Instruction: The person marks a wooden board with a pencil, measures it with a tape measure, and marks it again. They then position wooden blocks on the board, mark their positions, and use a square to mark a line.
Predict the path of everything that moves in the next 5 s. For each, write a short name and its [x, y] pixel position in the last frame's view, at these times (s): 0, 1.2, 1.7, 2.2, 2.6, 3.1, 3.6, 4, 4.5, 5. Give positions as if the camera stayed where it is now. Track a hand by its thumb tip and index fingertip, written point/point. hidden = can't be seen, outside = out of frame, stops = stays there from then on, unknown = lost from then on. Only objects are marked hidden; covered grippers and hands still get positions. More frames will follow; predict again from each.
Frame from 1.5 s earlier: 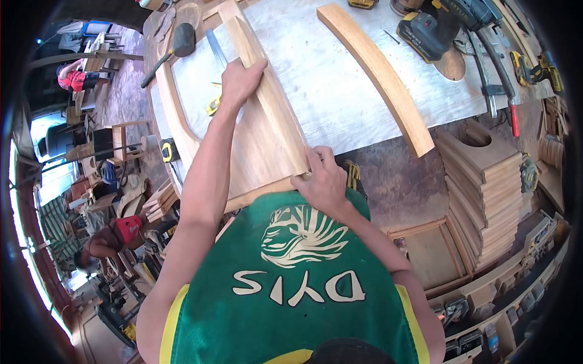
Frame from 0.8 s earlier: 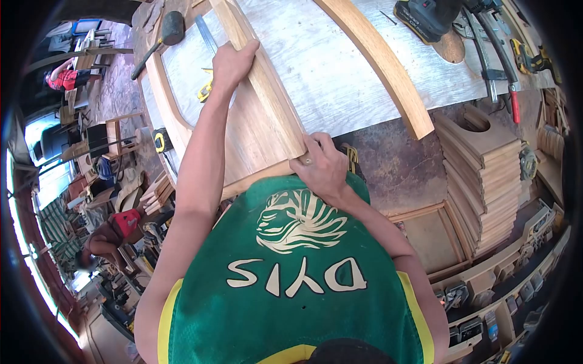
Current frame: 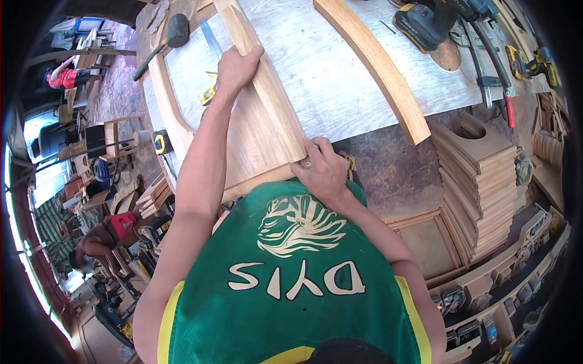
wooden pencil: [307, 165] [306, 162] [306, 163] [307, 163] [313, 186] [254, 142] [256, 143] [253, 129] [255, 119] [250, 157]
left hand: [260, 49]/[246, 54] [259, 50]/[247, 54] [261, 48]/[247, 52] [261, 49]/[246, 53] [262, 50]/[233, 47] [261, 52]/[227, 40] [260, 52]/[228, 40] [262, 51]/[228, 41] [263, 50]/[228, 39] [264, 50]/[235, 44]
right hand: [298, 162]/[306, 141] [297, 164]/[306, 140] [297, 164]/[306, 143] [297, 163]/[306, 142] [315, 181]/[313, 156] [251, 134]/[248, 130] [255, 137]/[254, 139] [250, 124]/[250, 126] [251, 116]/[252, 114] [250, 158]/[252, 159]

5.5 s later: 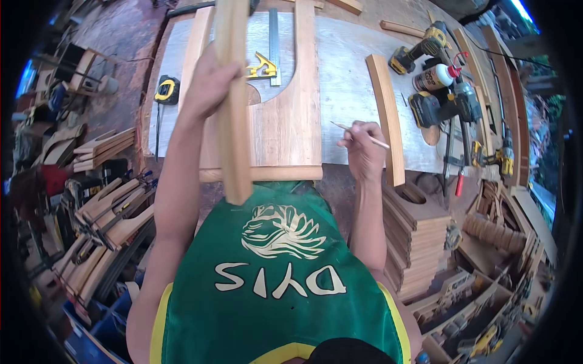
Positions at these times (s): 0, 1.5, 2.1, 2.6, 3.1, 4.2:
curved wooden block: [233, 91] [229, 183] [231, 185] [225, 188] [192, 246] [187, 233]
wooden pencil: [361, 136] [340, 107] [340, 116] [346, 111] [239, 110] [217, 111]
left hand: [237, 66]/[238, 44] [233, 180]/[207, 157] [233, 179]/[208, 158] [231, 184]/[205, 160] [187, 232]/[163, 223] [190, 230]/[182, 224]
right hand: [358, 128]/[356, 124] [325, 111]/[327, 110] [322, 120]/[325, 120] [328, 113]/[329, 114] [218, 119]/[224, 119] [200, 118]/[205, 117]

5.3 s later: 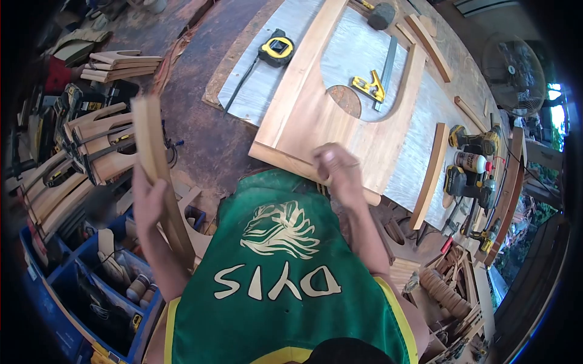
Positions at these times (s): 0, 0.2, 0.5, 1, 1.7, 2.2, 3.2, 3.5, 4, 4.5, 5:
curved wooden block: [162, 182] [176, 101] [379, 106] [419, 149] [416, 146] [416, 153] stops
U-shaped wooden board: [332, 135] [332, 135] [332, 135] [339, 131] [350, 133] [404, 115] [293, 163] [321, 164] [333, 138] [335, 139] [345, 151]
wooden pencil: [326, 180] [303, 219] [378, 203] [427, 189] [429, 182] hidden hidden hidden hidden hidden hidden
yellow combination square: [374, 88] [374, 88] [374, 88] [374, 88] [374, 88] [364, 85] [435, 153] [451, 182] [438, 202] [419, 207] [424, 212]
left hand: [162, 180]/[148, 147] [196, 133]/[180, 67] [461, 177]/[449, 116] [366, 191]/[378, 177] [402, 242]/[392, 232] [391, 272]/[373, 268] [306, 241]/[292, 226] [311, 223]/[301, 202] [313, 175]/[311, 158] [313, 177]/[311, 171] [314, 163]/[302, 151]
right hand: [323, 151]/[313, 161] [275, 229]/[284, 177] [377, 228]/[395, 187] [417, 191]/[427, 184] [415, 189]/[431, 177] [369, 102]/[372, 72] [429, 170]/[436, 153] [442, 197]/[453, 183] [431, 217]/[442, 203] [409, 218]/[423, 207] [418, 224]/[428, 212]

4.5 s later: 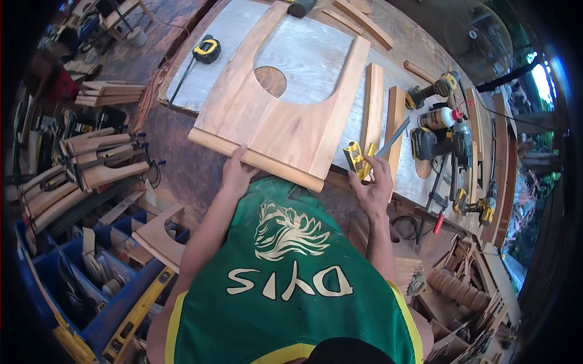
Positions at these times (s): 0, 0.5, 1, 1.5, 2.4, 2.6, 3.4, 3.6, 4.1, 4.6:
wooden pencil: hidden hidden hidden hidden [375, 37] [377, 38] [349, 103] [333, 122] [330, 126] [330, 128]
yellow combination square: [364, 159] [385, 175] [401, 168] stops
yellow and black tape measure: [207, 49] [207, 49] [210, 45] [289, 137] [301, 213] [302, 214] [299, 223] stops
left hand: [243, 147]/[247, 146] [221, 117]/[213, 112] [222, 52]/[199, 39] [296, 162]/[289, 113] [312, 200]/[310, 194] [308, 193]/[306, 193] [307, 203]/[309, 194] stops
right hand: [354, 173]/[367, 156] [380, 190]/[388, 174] [402, 181]/[405, 163] [355, 156]/[357, 140] [368, 42]/[370, 36] [367, 43]/[368, 35] [338, 118]/[341, 117] [334, 143]/[332, 137] [328, 144]/[333, 139] [329, 145]/[333, 139]

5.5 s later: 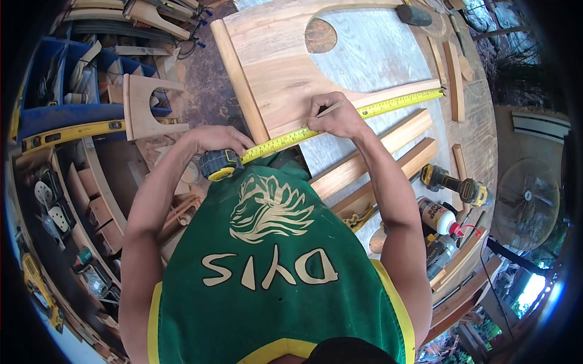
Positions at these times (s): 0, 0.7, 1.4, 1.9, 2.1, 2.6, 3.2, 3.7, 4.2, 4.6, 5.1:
wooden pencil: [326, 111] [331, 128] [313, 76] outside outside outside outside outside outside outside outside
yellow and black tape measure: [220, 164] [191, 79] [195, 58] [192, 67] [189, 66] [185, 68] [187, 66] [187, 68] [188, 69] [188, 68] [181, 59]
left hand: [243, 156]/[255, 155] [210, 62]/[220, 62] [199, 38]/[213, 39] [199, 44]/[215, 44] [200, 42]/[213, 44] [201, 43]/[213, 45] [198, 41]/[213, 43] [199, 44]/[213, 45] [199, 44]/[213, 45] [200, 43]/[212, 46] [195, 33]/[217, 33]
right hand: [309, 124]/[318, 124] [312, 122]/[319, 126] [298, 70]/[304, 74] outside [264, 0]/outside [271, 1]/outside [259, 10]/[264, 9] [258, 9]/[264, 8] [258, 9]/[263, 8] [259, 8]/[263, 7] outside

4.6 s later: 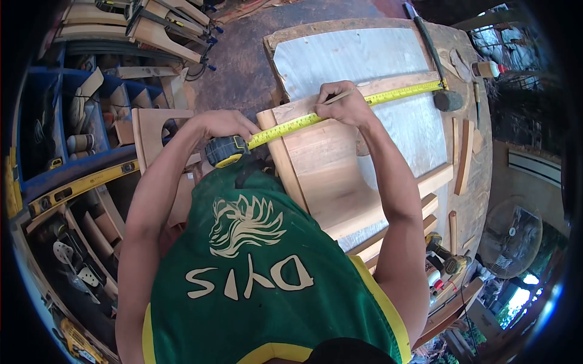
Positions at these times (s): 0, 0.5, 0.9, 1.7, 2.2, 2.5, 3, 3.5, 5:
curved wooden block: [426, 205] [426, 205] [426, 205] [424, 288] [340, 181] [339, 167] [341, 184] stops
wooden pencil: [335, 98] [385, 177] [384, 261] [389, 307] [348, 242] [353, 234] [358, 258] [358, 260] hidden
yellow and black tape measure: [228, 151] [234, 168] [298, 190] [399, 236] [415, 228] stops
left hand: [249, 140]/[259, 138] [261, 162]/[277, 147] [332, 205]/[352, 165] [395, 249]/[402, 227] [336, 116]/[327, 90] [328, 103]/[324, 84] [324, 100]/[312, 94] [320, 101]/[311, 92] [321, 103]/[308, 87]
right hand: [318, 110]/[323, 110] [369, 163]/[369, 166] [383, 254]/[385, 259] [377, 305]/[388, 285] [343, 240]/[363, 234] [344, 229]/[363, 224] [358, 245]/[349, 239] stops

